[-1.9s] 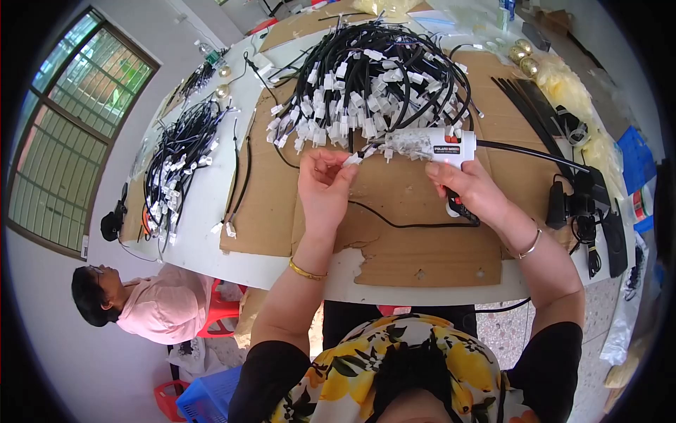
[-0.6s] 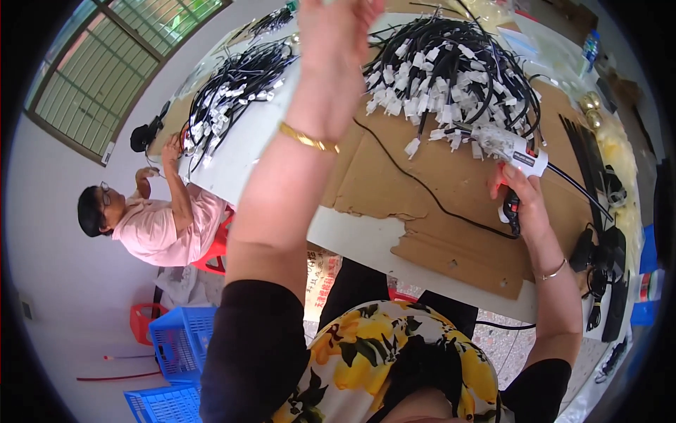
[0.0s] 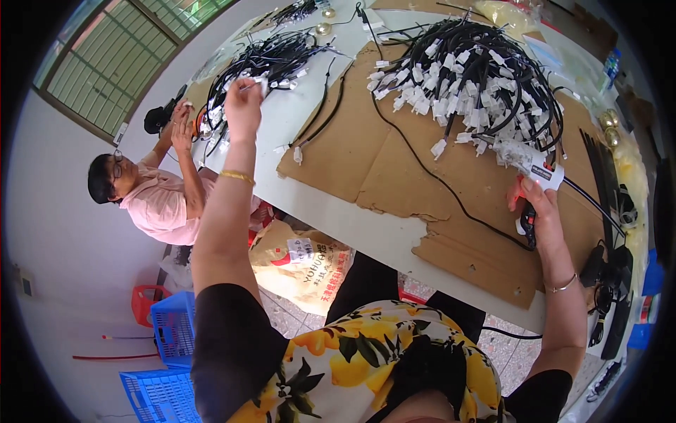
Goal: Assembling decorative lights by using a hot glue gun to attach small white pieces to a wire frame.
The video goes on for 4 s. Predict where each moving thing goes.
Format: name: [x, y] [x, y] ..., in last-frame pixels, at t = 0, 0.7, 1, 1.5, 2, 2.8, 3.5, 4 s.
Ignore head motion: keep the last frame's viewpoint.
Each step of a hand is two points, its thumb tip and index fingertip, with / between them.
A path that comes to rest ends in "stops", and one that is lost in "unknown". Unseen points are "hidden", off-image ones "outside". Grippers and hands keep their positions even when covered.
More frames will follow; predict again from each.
black cable with white connector: [283, 80] [303, 99] stops
left hand: [258, 87]/[253, 84] [273, 134]/[269, 127] [274, 139]/[272, 129] [264, 133]/[264, 124] [336, 144]/[344, 129] [306, 197]/[293, 163] [364, 211]/[356, 167] [314, 191]/[321, 168]
right hand: [528, 178]/[517, 186] [523, 181]/[515, 196] [521, 181]/[515, 203] [518, 183]/[512, 198] [516, 182]/[509, 197] stops

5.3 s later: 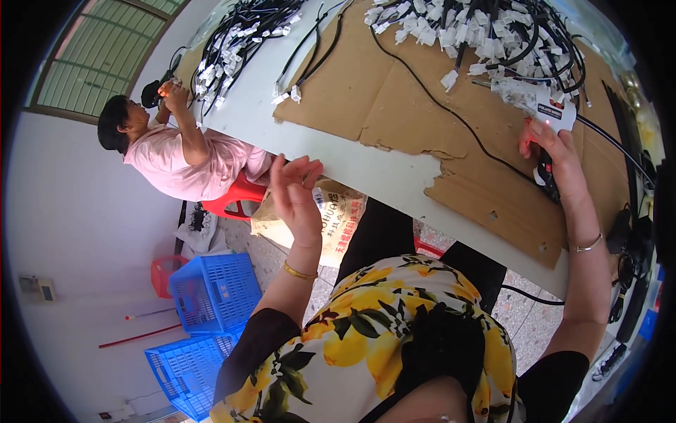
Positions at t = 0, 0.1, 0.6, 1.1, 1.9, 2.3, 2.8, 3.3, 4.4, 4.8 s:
white hot glue gun: [542, 104] [541, 102] [544, 103] [542, 102] [544, 103] [512, 129] [514, 123] [520, 125] [550, 104] [550, 105]
black cable with white connector: [461, 56] [461, 56] [461, 56] [461, 56] [461, 56] [461, 56] [461, 56] [461, 56] [456, 50] [442, 20]
left hand: [293, 184]/[285, 158] [312, 195]/[297, 166] [289, 197]/[281, 168] [293, 178]/[291, 156] [312, 206]/[298, 159] [387, 107]/[411, 86] [439, 105]/[457, 83] [430, 101]/[455, 81] [437, 65]/[435, 62] [401, 27]/[410, 33]
right hand: [535, 121]/[532, 144] [534, 122]/[532, 144] [537, 121]/[532, 140] [537, 120]/[531, 138] [533, 126]/[526, 126] [500, 162]/[508, 137] [508, 147]/[520, 128] [516, 143]/[530, 130] [533, 123]/[534, 108] [532, 124]/[531, 110]

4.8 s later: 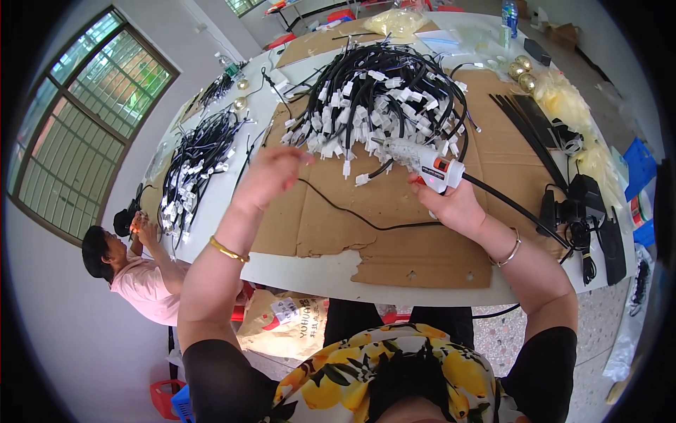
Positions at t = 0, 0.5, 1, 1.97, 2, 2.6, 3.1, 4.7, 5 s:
white hot glue gun: [428, 164] [438, 155] [442, 151] [427, 175] [427, 175] [433, 170] [426, 183] [416, 188] [414, 188]
black cable with white connector: [322, 143] [300, 44] hidden hidden hidden [347, 114] [332, 128] [316, 155] [316, 155]
left hand: [296, 160]/[306, 160] [197, 6]/outside outside [307, 14]/[311, 17] [302, 28]/[310, 29] [365, 179]/[368, 160] [363, 188]/[358, 173] [366, 190]/[357, 179] [365, 189]/[356, 179]
right hand: [418, 189]/[414, 177] [425, 184]/[421, 172] [431, 176]/[428, 166] [415, 201]/[409, 186] [415, 200]/[409, 185] [422, 199]/[416, 182] [418, 209]/[411, 198] [408, 213]/[408, 196] [407, 213]/[406, 195]

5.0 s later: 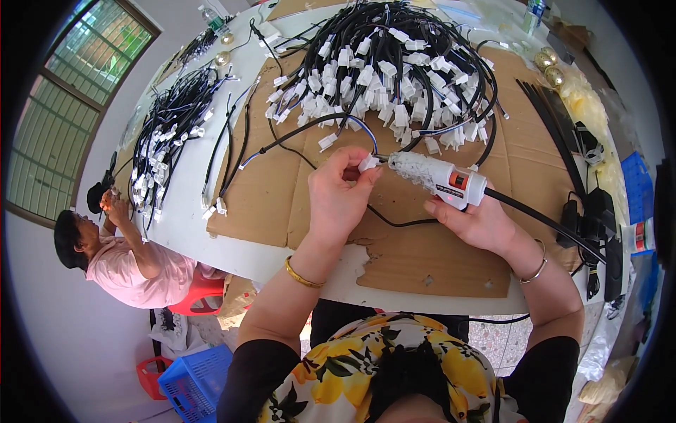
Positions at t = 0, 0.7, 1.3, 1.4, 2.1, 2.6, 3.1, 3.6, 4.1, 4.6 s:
black cable with white connector: [316, 123] [312, 123] [310, 124] [310, 123] [311, 124] [317, 130] [307, 137] [324, 127] stops

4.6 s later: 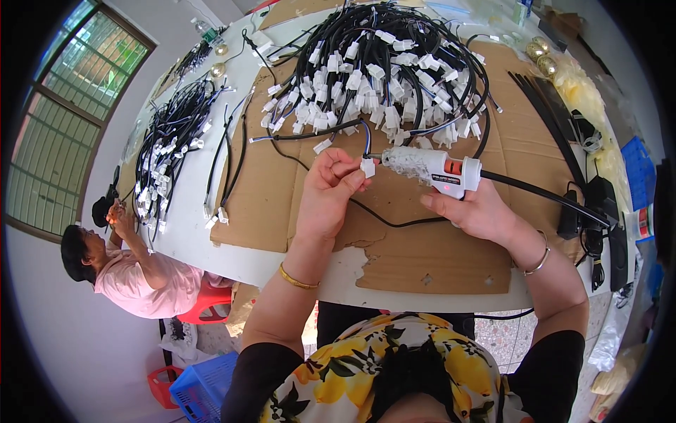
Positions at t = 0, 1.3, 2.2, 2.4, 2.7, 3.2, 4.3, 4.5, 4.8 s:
right hand: [426, 202]/[430, 189] [428, 200]/[431, 184] [436, 205]/[435, 187] [438, 205]/[435, 187] [437, 203]/[433, 186] stops

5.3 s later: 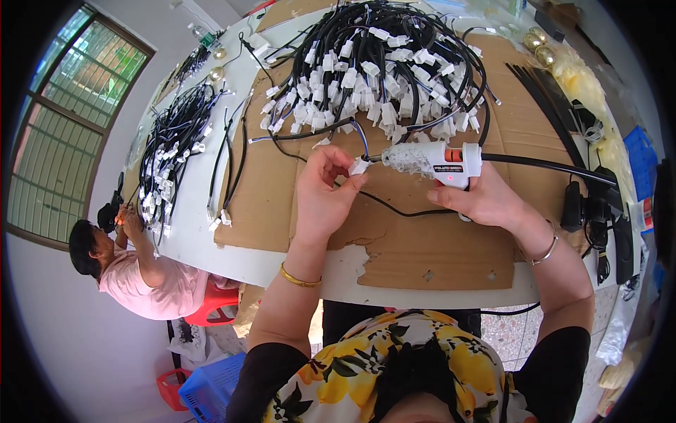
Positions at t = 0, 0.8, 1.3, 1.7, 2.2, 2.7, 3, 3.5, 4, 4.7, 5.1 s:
left hand: [363, 177]/[346, 161] [364, 177]/[350, 166] [361, 178]/[348, 165] [362, 178]/[346, 164] [361, 176]/[344, 162] [355, 169]/[340, 160] [352, 167]/[342, 159] [352, 170]/[344, 162] stops
right hand: [433, 199]/[437, 185] [430, 198]/[436, 190] [431, 202]/[424, 178] [430, 200]/[424, 179] [431, 200]/[425, 176] [430, 195]/[431, 182] [431, 191]/[432, 180] [431, 196]/[436, 184] [431, 196]/[424, 177] [430, 196]/[437, 184] [429, 195]/[436, 185]

